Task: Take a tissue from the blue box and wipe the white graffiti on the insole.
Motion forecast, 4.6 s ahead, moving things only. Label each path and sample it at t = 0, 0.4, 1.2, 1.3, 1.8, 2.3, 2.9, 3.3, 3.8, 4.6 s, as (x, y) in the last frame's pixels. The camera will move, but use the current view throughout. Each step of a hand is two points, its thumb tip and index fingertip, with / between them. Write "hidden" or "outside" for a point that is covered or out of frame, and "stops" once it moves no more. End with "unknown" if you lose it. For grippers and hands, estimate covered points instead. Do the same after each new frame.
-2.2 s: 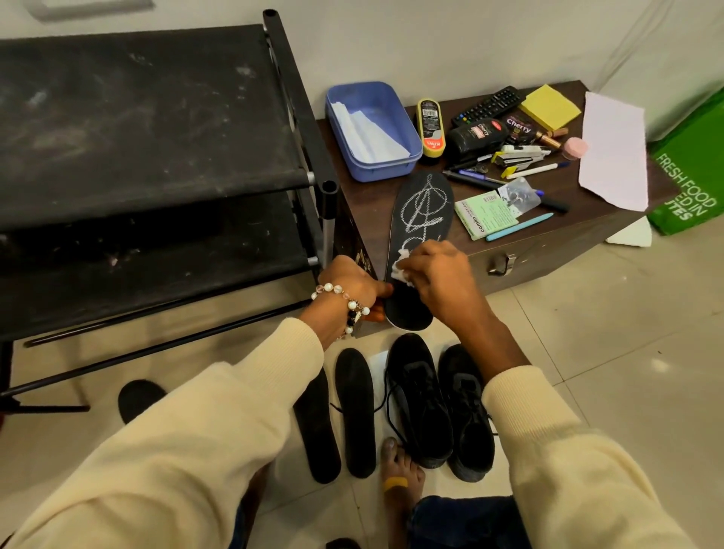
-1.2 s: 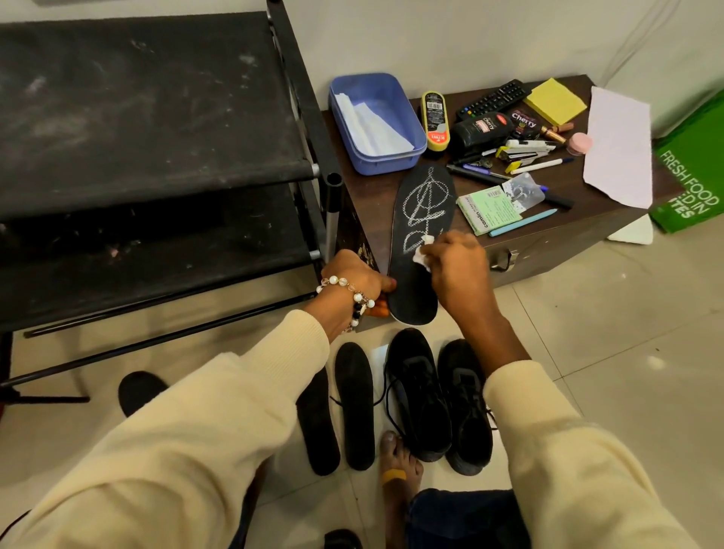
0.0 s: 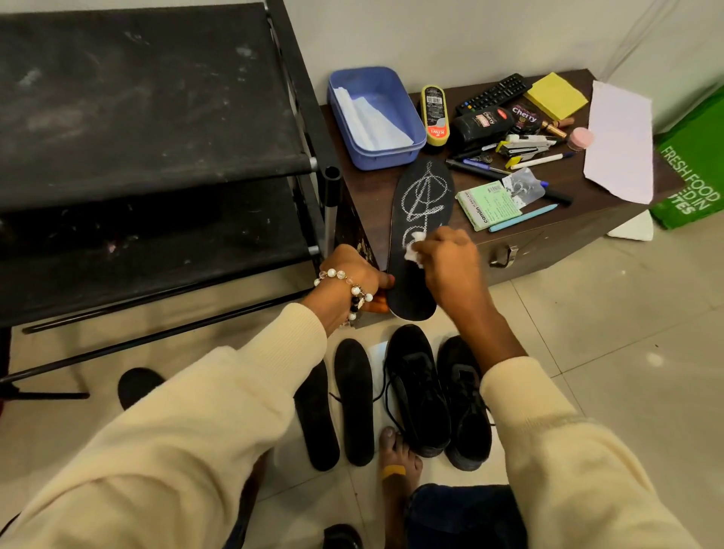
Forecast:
crumpled white tissue: (414, 248) (395, 249) (395, 242) (405, 243) (392, 252) (392, 250) (420, 237) (397, 237) (395, 235) (419, 235)
black insole: (417, 235) (418, 235) (417, 235) (417, 238) (416, 239) (412, 246) stops
right hand: (429, 254)/(417, 245) (409, 252)/(398, 243) (402, 249)/(392, 239) (421, 245)/(409, 231) (397, 254)/(389, 246) (400, 249)/(390, 242) (434, 238)/(423, 228) (411, 241)/(399, 230) (410, 240)/(397, 229) (428, 235)/(419, 224)

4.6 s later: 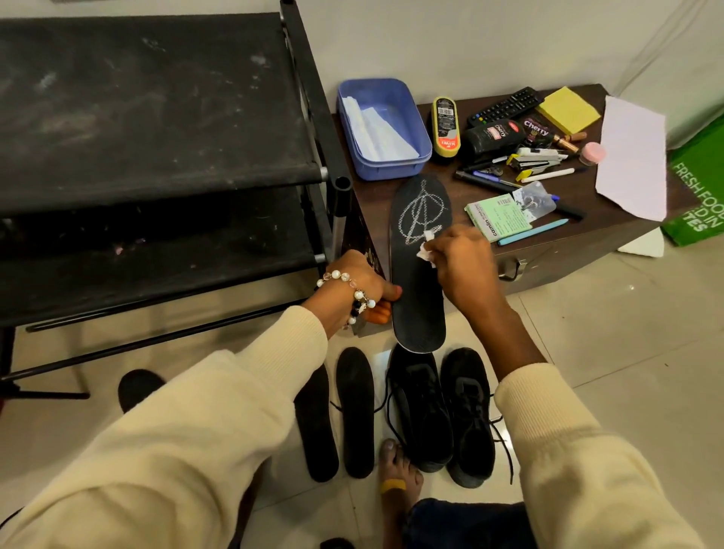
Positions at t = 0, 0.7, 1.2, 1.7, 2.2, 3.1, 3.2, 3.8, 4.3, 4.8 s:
crumpled white tissue: (427, 248) (436, 243) (434, 234) (433, 227) (424, 231) (390, 226) (389, 222) (389, 220) (414, 246) (422, 232)
black insole: (417, 263) (408, 276) (408, 277) (408, 275) (409, 276) (407, 278) (405, 278) (406, 279) (411, 292) (411, 294)
left hand: (399, 294)/(384, 296) (402, 273)/(385, 256) (401, 273)/(386, 253) (401, 273)/(385, 253) (401, 272)/(386, 252) (397, 270)/(384, 266) (397, 270)/(387, 267) (397, 270)/(387, 265) (403, 284)/(377, 282) (394, 264)/(380, 274)
right hand: (436, 248)/(427, 236) (438, 241)/(438, 233) (446, 231)/(438, 226) (449, 225)/(442, 219) (439, 231)/(434, 223) (408, 230)/(399, 222) (408, 222)/(400, 214) (402, 228)/(393, 216) (422, 252)/(414, 243) (434, 231)/(427, 224)

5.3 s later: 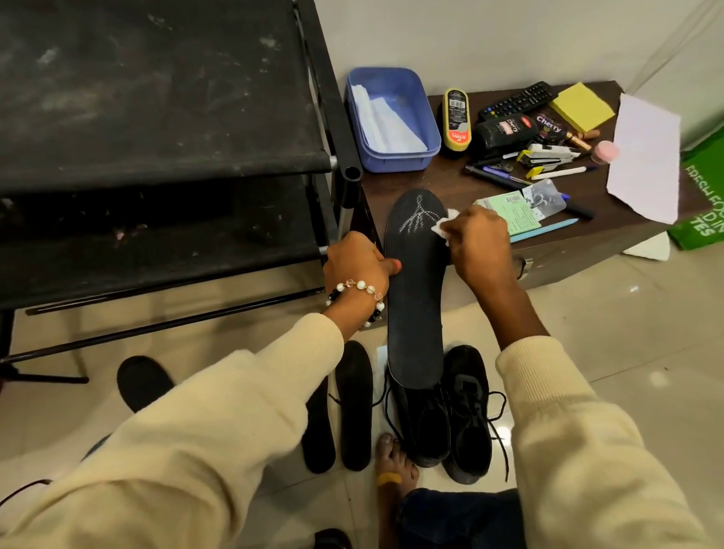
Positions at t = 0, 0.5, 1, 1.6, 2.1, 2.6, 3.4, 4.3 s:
crumpled white tissue: (443, 225) (434, 218) (436, 216) (407, 217) (400, 218) (412, 211) (432, 199) (378, 206)
left hand: (400, 257)/(382, 264) (398, 255)/(381, 259) (399, 255)/(382, 257) (396, 254)/(382, 257) (394, 253)/(381, 255) (397, 254)/(381, 255) (399, 253)/(383, 256) (384, 251)/(376, 253)
right hand: (453, 228)/(445, 218) (445, 220)/(439, 209) (447, 224)/(439, 211) (415, 222)/(407, 209) (410, 224)/(403, 213) (421, 218)/(413, 205) (450, 204)/(439, 189) (385, 204)/(381, 193)

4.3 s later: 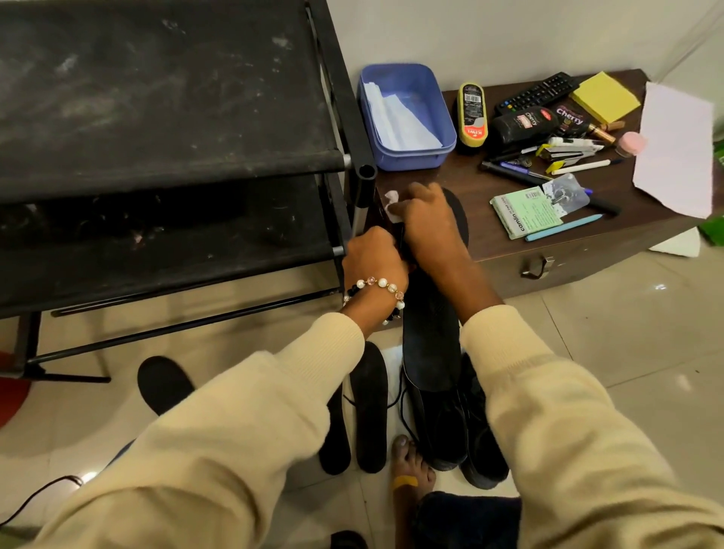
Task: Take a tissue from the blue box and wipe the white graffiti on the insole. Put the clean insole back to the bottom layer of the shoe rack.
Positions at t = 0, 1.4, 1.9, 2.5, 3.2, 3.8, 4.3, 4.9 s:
crumpled white tissue: (393, 205) (432, 259) (484, 295) (177, 428) (10, 449) (163, 439) (102, 433) (179, 370)
black insole: (432, 290) (429, 287) (441, 298) (46, 414) outside (133, 445) (103, 445) (103, 445)
left hand: (398, 251)/(391, 253) (415, 254)/(398, 263) (419, 264)/(414, 278) outside outside (127, 476)/(120, 464) (39, 474)/(58, 457) (129, 399)/(143, 367)
right hand: (399, 203)/(395, 192) (438, 272)/(430, 248) (493, 290)/(483, 287) (74, 357)/(97, 361) outside (145, 446)/(155, 427) (81, 427)/(81, 430) (165, 388)/(193, 344)

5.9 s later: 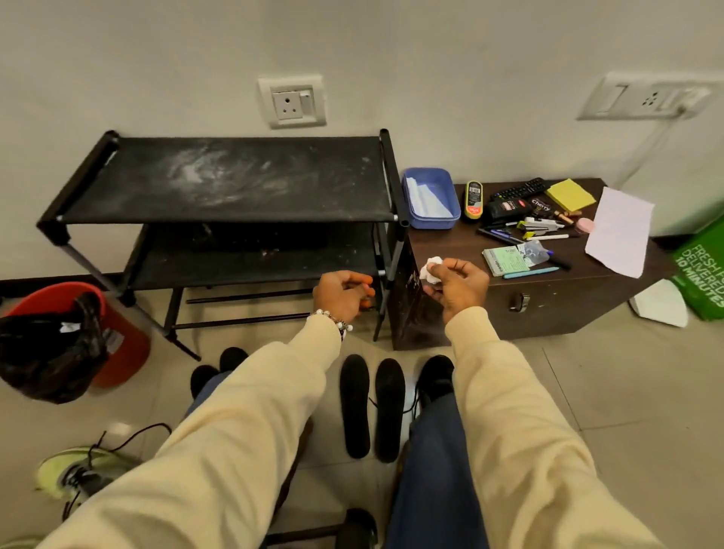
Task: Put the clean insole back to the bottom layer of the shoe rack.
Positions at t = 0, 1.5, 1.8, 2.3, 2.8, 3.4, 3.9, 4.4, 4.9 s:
crumpled white tissue: (431, 271) (407, 298) (421, 282) (405, 305) (447, 257) (442, 263) stops
black insole: (355, 405) (355, 405) (355, 405) (355, 405) (355, 405) (355, 405) (355, 405) (354, 397) (349, 385)
black insole: (389, 410) (389, 410) (389, 410) (389, 410) (389, 410) (389, 410) (389, 410) (389, 398) (386, 393)
left hand: (362, 287)/(369, 281) (380, 303)/(395, 296) (410, 285)/(411, 275) (407, 298)/(399, 297) (401, 303)/(406, 302) (367, 322)/(373, 321) (342, 412)/(338, 413) (363, 423)/(338, 418) (346, 403)/(339, 405)
right hand: (426, 268)/(439, 263) (401, 299)/(406, 288) (420, 285)/(422, 274) (411, 312)/(413, 302) (448, 258)/(457, 258) (447, 285)/(447, 280) (388, 410)/(392, 412) (382, 427)/(407, 425) (387, 407)/(393, 411)

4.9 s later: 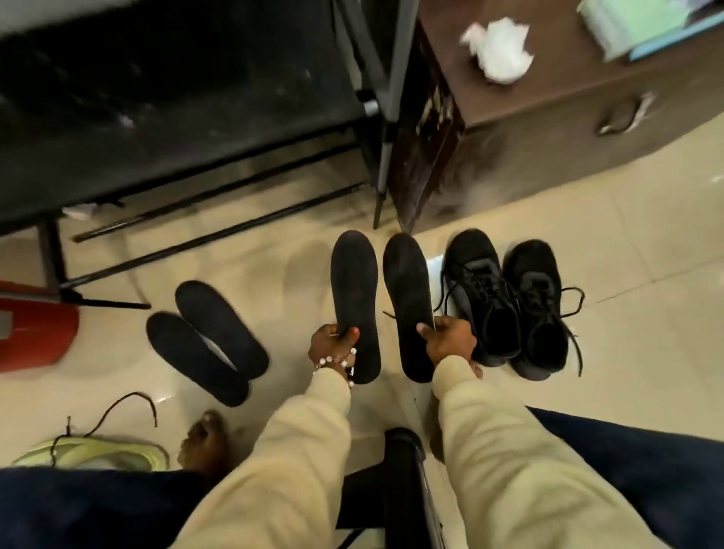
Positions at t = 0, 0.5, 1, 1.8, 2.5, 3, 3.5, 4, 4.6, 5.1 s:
black insole: (197, 358) (197, 358) (197, 358) (197, 358) (197, 358) (191, 359) (180, 362) (56, 381) outside (27, 168)
black insole: (222, 328) (222, 328) (222, 328) (222, 328) (222, 328) (215, 327) (209, 333) (139, 352) (59, 183) (116, 145)
black insole: (355, 306) (242, 297) (183, 140) (204, 101) (182, 97) stops
black insole: (409, 306) (364, 332) (278, 118) (295, 82) (273, 75) stops
left hand: (356, 331)/(348, 334) (226, 361)/(234, 336) (156, 177)/(167, 159) (174, 105)/(173, 109) (133, 375)/(149, 374) (210, 367)/(192, 386) (186, 373)/(184, 387) (29, 434)/(54, 418) outside outside
right hand: (415, 325)/(424, 326) (393, 363)/(382, 357) (300, 140)/(312, 108) (316, 77)/(320, 71) (213, 320)/(214, 319) (224, 351)/(250, 327) (225, 344)/(233, 337) (164, 372)/(172, 362) (90, 209)/(87, 180) (134, 149)/(140, 109)

